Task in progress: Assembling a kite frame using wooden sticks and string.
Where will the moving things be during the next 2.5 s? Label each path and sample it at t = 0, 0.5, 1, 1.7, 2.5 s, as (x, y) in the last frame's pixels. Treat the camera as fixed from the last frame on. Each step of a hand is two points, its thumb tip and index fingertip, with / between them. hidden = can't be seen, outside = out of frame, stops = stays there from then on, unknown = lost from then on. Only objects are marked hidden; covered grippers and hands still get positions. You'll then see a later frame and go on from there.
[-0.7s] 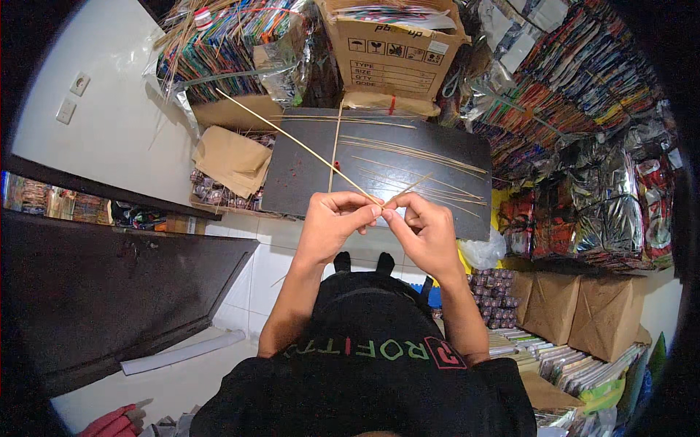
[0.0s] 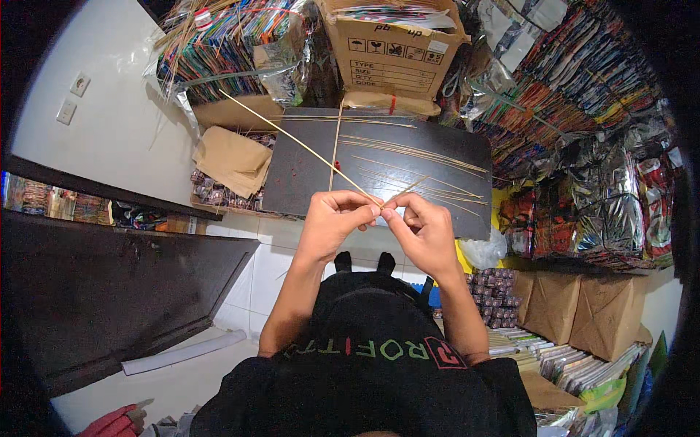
short thin bamboo strip: (406, 189) (384, 179) (388, 176) (388, 166) (408, 191)
left hand: (376, 209)/(378, 204) (365, 196)/(368, 195) (372, 191)/(376, 190) (370, 187)/(375, 187) (382, 205)/(387, 203)
right hand: (389, 214)/(392, 209) (430, 205)/(415, 186) (416, 192)/(416, 183) (414, 185)/(415, 176) (419, 193)/(421, 183)

